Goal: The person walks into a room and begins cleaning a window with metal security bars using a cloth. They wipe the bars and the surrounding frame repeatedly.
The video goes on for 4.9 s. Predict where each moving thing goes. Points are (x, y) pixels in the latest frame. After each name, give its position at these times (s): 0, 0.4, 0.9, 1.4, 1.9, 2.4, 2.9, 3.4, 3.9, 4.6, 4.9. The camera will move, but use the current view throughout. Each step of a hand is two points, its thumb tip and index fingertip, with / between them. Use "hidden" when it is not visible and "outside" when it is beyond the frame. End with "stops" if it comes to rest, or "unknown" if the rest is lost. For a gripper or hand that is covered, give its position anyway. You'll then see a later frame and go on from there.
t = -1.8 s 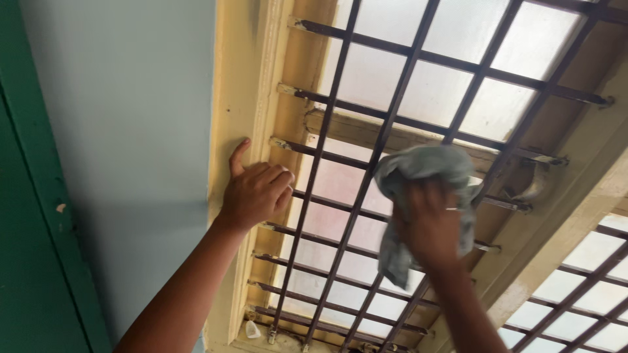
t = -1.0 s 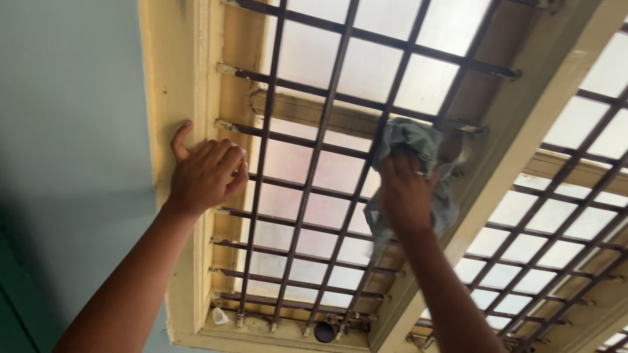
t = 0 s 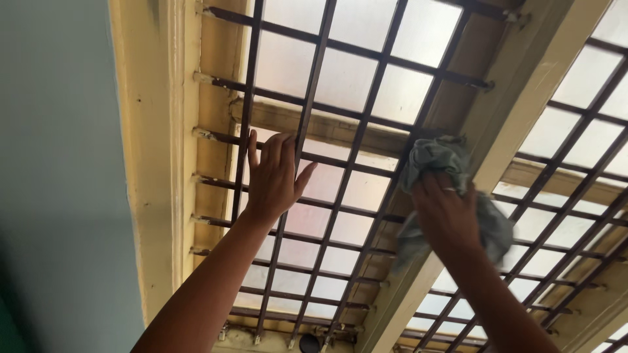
gray-green cleaning cloth: (446, 186) (409, 230) (435, 241) (371, 222) (424, 178) (357, 245) (402, 212) (363, 216) (384, 172) (330, 201) (324, 214)
left hand: (314, 163)/(293, 141) (298, 160)/(294, 144) (297, 162)/(295, 147) (294, 164)/(291, 146) (284, 170)/(280, 151) (279, 170)/(275, 153) (299, 183)/(287, 161) (301, 182)/(291, 156) (303, 182)/(292, 155) (302, 178)/(295, 157) (307, 192)/(292, 165)
right hand: (423, 202)/(417, 187) (399, 231)/(394, 215) (424, 257)/(413, 240) (358, 235)/(351, 219) (400, 194)/(402, 172) (340, 270)/(335, 248) (379, 233)/(389, 209) (354, 239)/(348, 217) (356, 187)/(366, 166) (312, 221)/(303, 200) (303, 230)/(302, 209)

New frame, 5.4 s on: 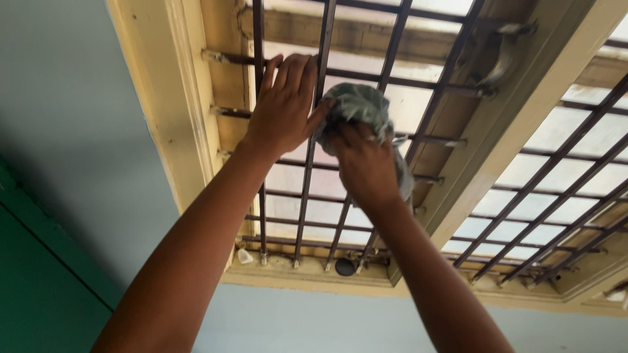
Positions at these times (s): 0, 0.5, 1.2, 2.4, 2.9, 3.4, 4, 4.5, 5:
gray-green cleaning cloth: (360, 126) (354, 139) (403, 131) (413, 16) (498, 8) (506, 56) (421, 98) (340, 78) (352, 77)
left hand: (332, 100)/(310, 57) (320, 128)/(307, 81) (307, 161)/(310, 126) (313, 46)/outside (348, 56)/outside (303, 94)/(312, 20) (272, 99)/(281, 29) (251, 125)/(253, 48) (244, 128)/(236, 51)
right hand: (344, 147)/(334, 135) (330, 151)/(324, 134) (384, 157)/(365, 131) (371, 71)/(352, 28) (482, 71)/(487, 5) (477, 100)/(460, 67) (402, 136)/(390, 110) (341, 121)/(313, 96) (338, 118)/(327, 90)

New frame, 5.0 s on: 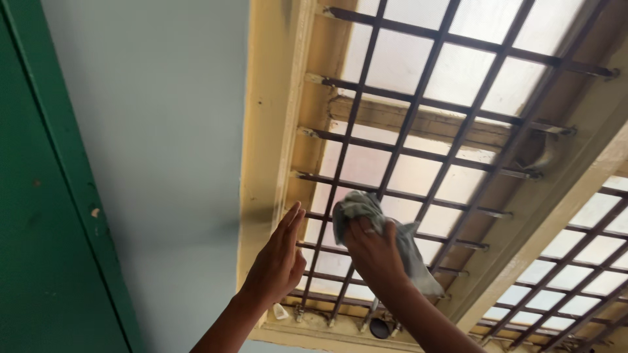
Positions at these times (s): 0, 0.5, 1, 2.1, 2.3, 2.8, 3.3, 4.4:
gray-green cleaning cloth: (368, 224) (324, 230) (341, 253) (377, 258) (384, 293) (514, 158) (419, 235) (467, 250)
left hand: (296, 252)/(301, 210) (290, 261)/(290, 222) (299, 266)/(299, 227) (343, 273)/(345, 234) (353, 274)/(355, 237) (384, 239)/(391, 206) (379, 252)/(372, 215) (377, 249)/(363, 221)
right hand: (358, 249)/(351, 230) (312, 249)/(301, 222) (341, 273)/(324, 249) (366, 278)/(357, 260) (379, 323)/(367, 308) (472, 175)/(505, 149) (405, 259)/(415, 241) (449, 271)/(450, 253)

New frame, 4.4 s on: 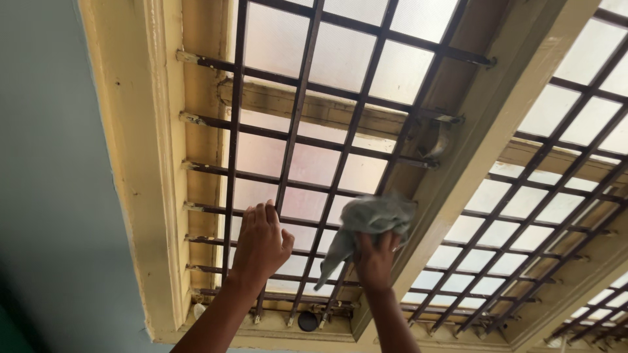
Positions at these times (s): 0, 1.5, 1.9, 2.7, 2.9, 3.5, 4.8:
gray-green cleaning cloth: (371, 224) (352, 277) (333, 261) (293, 278) (284, 284) (290, 320) (391, 268)
left hand: (282, 228)/(268, 200) (272, 236)/(261, 204) (267, 239)/(255, 205) (230, 294)/(243, 254) (218, 304)/(235, 266) (188, 339)/(206, 295) (341, 204)/(339, 171)
right hand: (356, 244)/(356, 227) (344, 303)/(333, 287) (318, 279)/(312, 262) (269, 292)/(268, 255) (266, 301)/(261, 266) (280, 340)/(274, 307) (393, 282)/(399, 259)

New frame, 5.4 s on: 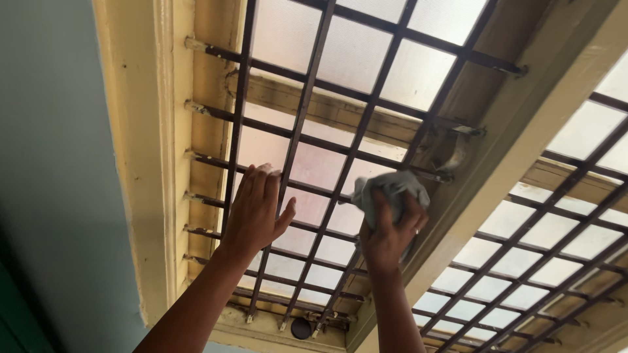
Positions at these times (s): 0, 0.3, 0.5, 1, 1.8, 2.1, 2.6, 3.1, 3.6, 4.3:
gray-green cleaning cloth: (391, 200) (381, 227) (366, 275) (414, 225) (454, 261) (469, 247) (417, 294) (422, 157) (398, 238) (351, 173)
left hand: (292, 197)/(279, 174) (295, 204)/(283, 182) (299, 206)/(287, 183) (300, 214)/(294, 187) (329, 230)/(325, 194) (328, 230)/(326, 194) (325, 229)/(322, 193) (294, 203)/(290, 172) (291, 197)/(285, 162) (276, 202)/(280, 163)
right hand: (370, 208)/(374, 190) (364, 255)/(361, 229) (356, 300)/(348, 272) (385, 237)/(387, 205) (432, 277)/(430, 234) (438, 233)/(441, 218) (410, 278)/(412, 265) (411, 165)/(432, 121) (385, 261)/(373, 237) (333, 190)/(329, 165)

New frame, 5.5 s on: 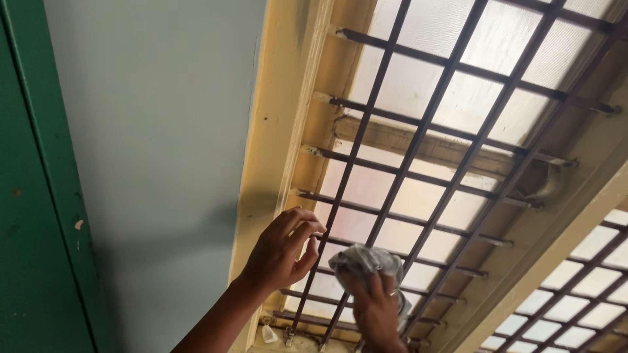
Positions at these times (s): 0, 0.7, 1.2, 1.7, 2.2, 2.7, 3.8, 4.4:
gray-green cleaning cloth: (369, 272) (411, 216) (384, 208) (373, 220) (387, 203) (336, 238) (467, 257) (423, 245)
left hand: (312, 239)/(318, 230) (306, 243)/(314, 235) (304, 243)/(311, 235) (309, 244)/(316, 233) (302, 261)/(310, 254) (279, 263)/(284, 255) (335, 256)/(337, 248) (327, 252)/(331, 247)
right hand: (363, 289)/(346, 266) (375, 200)/(379, 195) (379, 237)/(374, 204) (359, 237)/(358, 214) (346, 209)/(347, 195) (354, 257)/(338, 224) (459, 264)/(464, 246) (395, 257)/(397, 246)

